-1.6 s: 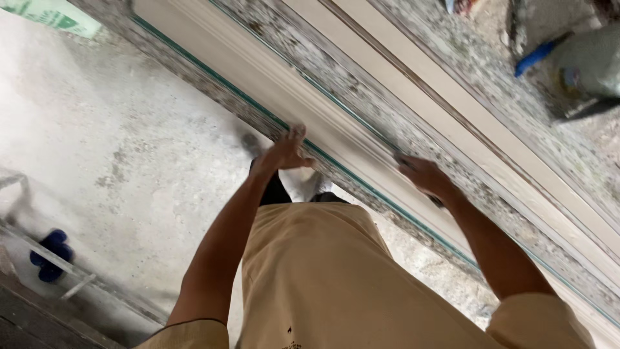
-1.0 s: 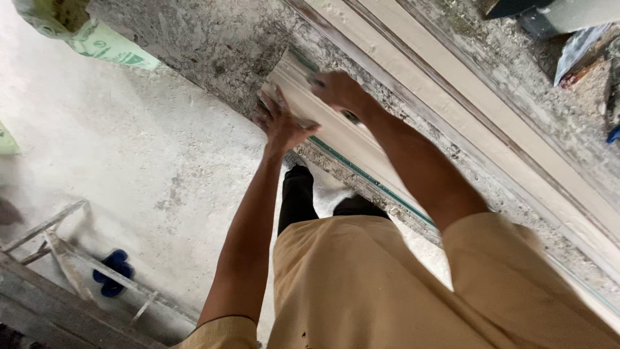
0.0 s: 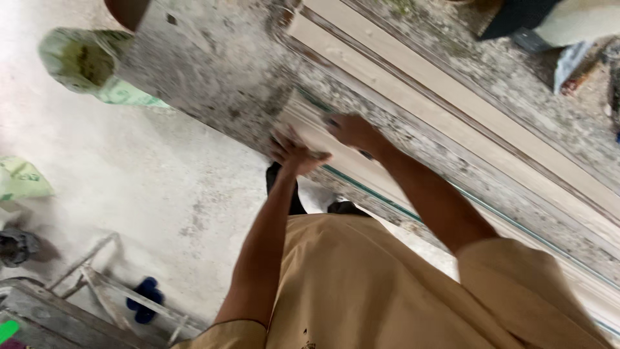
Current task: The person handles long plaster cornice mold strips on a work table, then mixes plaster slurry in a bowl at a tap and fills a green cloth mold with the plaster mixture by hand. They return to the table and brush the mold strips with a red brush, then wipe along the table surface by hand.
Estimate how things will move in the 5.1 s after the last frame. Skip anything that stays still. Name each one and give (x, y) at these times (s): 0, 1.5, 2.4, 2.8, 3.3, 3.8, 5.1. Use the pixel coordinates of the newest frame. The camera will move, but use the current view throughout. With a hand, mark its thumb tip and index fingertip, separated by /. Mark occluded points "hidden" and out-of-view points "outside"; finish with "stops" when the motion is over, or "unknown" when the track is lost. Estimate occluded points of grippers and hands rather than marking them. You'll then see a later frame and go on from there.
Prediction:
putty knife with yellow and black handle: (334, 124) (473, 203) (474, 206) (381, 153) (356, 155) (366, 195) (501, 249)
left hand: (335, 153)/(287, 120) (315, 167)/(276, 127) (297, 165)/(272, 127) (293, 167)/(273, 130) (264, 161)/(266, 144) (279, 156)/(285, 141) (363, 223)/(383, 185)
right hand: (318, 123)/(315, 109) (469, 201)/(471, 211) (471, 200)/(471, 200) (380, 160)/(376, 141) (354, 151)/(341, 128) (387, 180)/(391, 174) (540, 241)/(522, 235)

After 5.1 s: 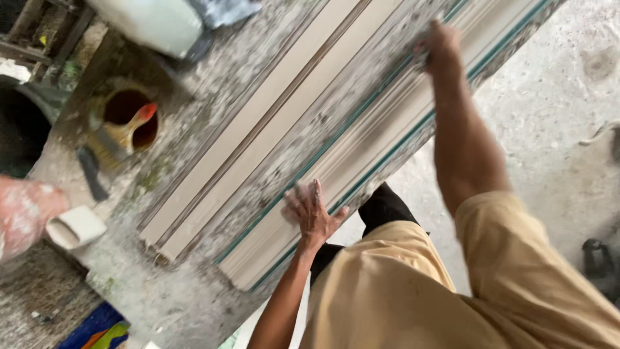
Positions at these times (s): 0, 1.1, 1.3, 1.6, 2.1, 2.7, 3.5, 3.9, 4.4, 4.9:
putty knife with yellow and black handle: (429, 48) (423, 37) outside outside (411, 58) outside outside outside outside outside
left hand: (349, 206)/(314, 176) (387, 162)/(344, 128) (430, 118)/(387, 80) (456, 105)/(411, 69) (449, 97)/(411, 53) (528, 25)/outside outside outside outside outside
right hand: outside/(419, 16) outside/(415, 14) outside outside (412, 17)/(410, 35) outside outside outside outside outside

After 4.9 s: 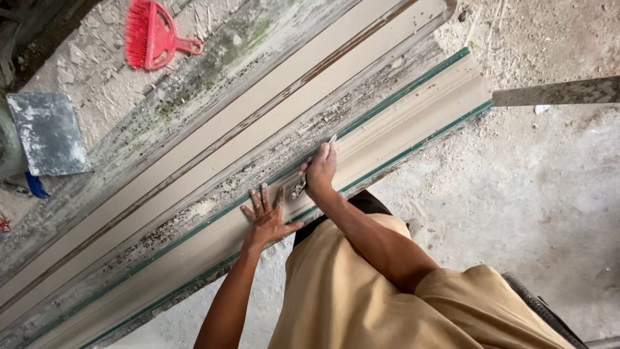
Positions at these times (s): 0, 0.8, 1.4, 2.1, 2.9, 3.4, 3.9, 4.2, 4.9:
putty knife with yellow and black handle: (310, 172) (378, 111) (419, 176) (406, 180) (391, 68) (220, 177) (107, 248) (55, 280) outside
left hand: (304, 225)/(280, 186) (306, 219)/(281, 179) (303, 217)/(282, 180) (301, 208)/(282, 180) (294, 219)/(267, 203) (270, 220)/(247, 205) (177, 293)/(162, 288) (152, 324)/(142, 323) outside
right hand: (330, 132)/(326, 133) (399, 65)/(421, 70) (404, 172)/(407, 161) (407, 165)/(400, 169) (407, 61)/(397, 49) (251, 163)/(241, 151) (151, 221)/(139, 208) (97, 249)/(88, 240) (10, 311)/(2, 302)

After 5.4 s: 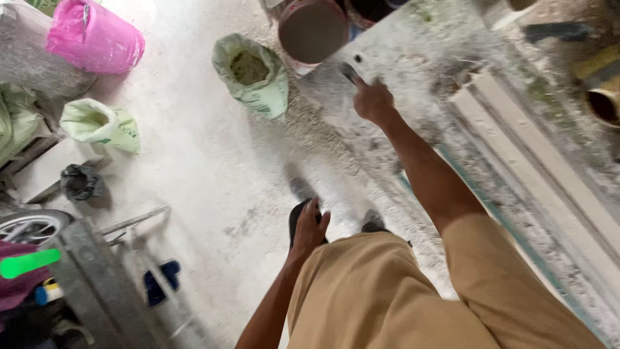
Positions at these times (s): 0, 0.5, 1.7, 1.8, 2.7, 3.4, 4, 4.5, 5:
putty knife with yellow and black handle: (355, 78) (346, 51) (412, 131) (425, 103) (452, 33) (452, 33) (452, 33) hidden hidden
plaster-coated orange bucket: hidden hidden hidden hidden hidden outside (266, 64) (242, 87) (260, 84)
purple plastic water dipper: hidden outside outside outside outside outside outside (385, 19) (389, 21)
left hand: (329, 212)/(317, 196) (262, 182)/(251, 172) (292, 119)/(293, 107) (292, 118)/(293, 105) (245, 85)/(245, 75) outside (233, 55)/(236, 64) (214, 81)/(215, 81) (233, 79)/(234, 80)
right hand: (359, 81)/(362, 64) (358, 85)/(363, 86) (386, 168)/(398, 160) (397, 142)/(407, 130) (513, 7)/(501, 17) (396, 12)/(397, 15) (324, 28)/(324, 34) (383, 2)/outside (371, 21)/(372, 34)

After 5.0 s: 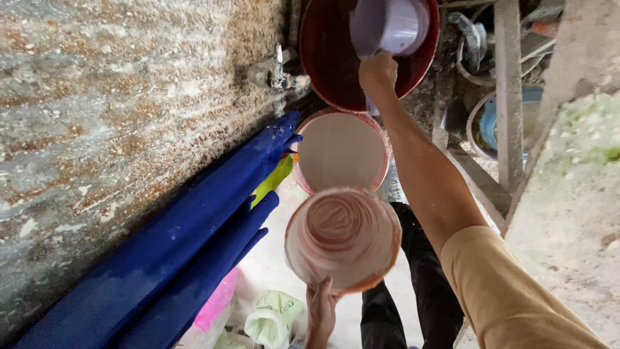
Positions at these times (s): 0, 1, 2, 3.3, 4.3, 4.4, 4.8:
plaster-coated orange bucket: (342, 239) (332, 154) (328, 184) (330, 181) (331, 162) (332, 156) (333, 133)
purple plastic water dipper: (389, 26) (351, 60) (343, 152) (362, 114) (374, 31) stops
left hand: (327, 278)/(323, 264) (321, 194)/(307, 183) (330, 217)/(312, 203) (332, 222)/(317, 210) (321, 200)/(308, 187) (318, 194)/(305, 181) (312, 166)/(300, 161)
right hand: (363, 47)/(375, 52) (364, 75)/(381, 77) (359, 197)/(373, 182) (374, 156)/(379, 170) (371, 141)/(370, 123) (373, 133)/(373, 124) (373, 103)/(375, 101)

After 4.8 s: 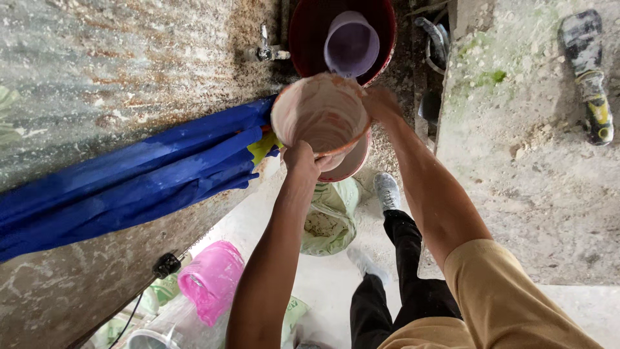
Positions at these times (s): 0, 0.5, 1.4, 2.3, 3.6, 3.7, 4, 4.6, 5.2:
plaster-coated orange bucket: (321, 116) (315, 134) (270, 321) (242, 277) (235, 274) stops
light green sack of plaster powder: (294, 316) (294, 316) (294, 316) (294, 316) (257, 290) (257, 290) (261, 291) (261, 286) (255, 301)
left hand: (305, 147)/(296, 147) (311, 179)/(303, 169) (286, 339)/(281, 324) (254, 284)/(257, 287) (260, 315)/(266, 320) (258, 319)/(264, 319) (287, 297)/(288, 281) (289, 296)/(281, 286) (270, 309)/(277, 301)
right hand: (348, 86)/(352, 87) (356, 81)/(356, 81) (251, 290)/(259, 279) (235, 263)/(241, 257) (250, 305)/(247, 308) (259, 302)/(255, 303) (264, 298)/(265, 296) (279, 291)/(282, 289) (256, 295)/(258, 296)

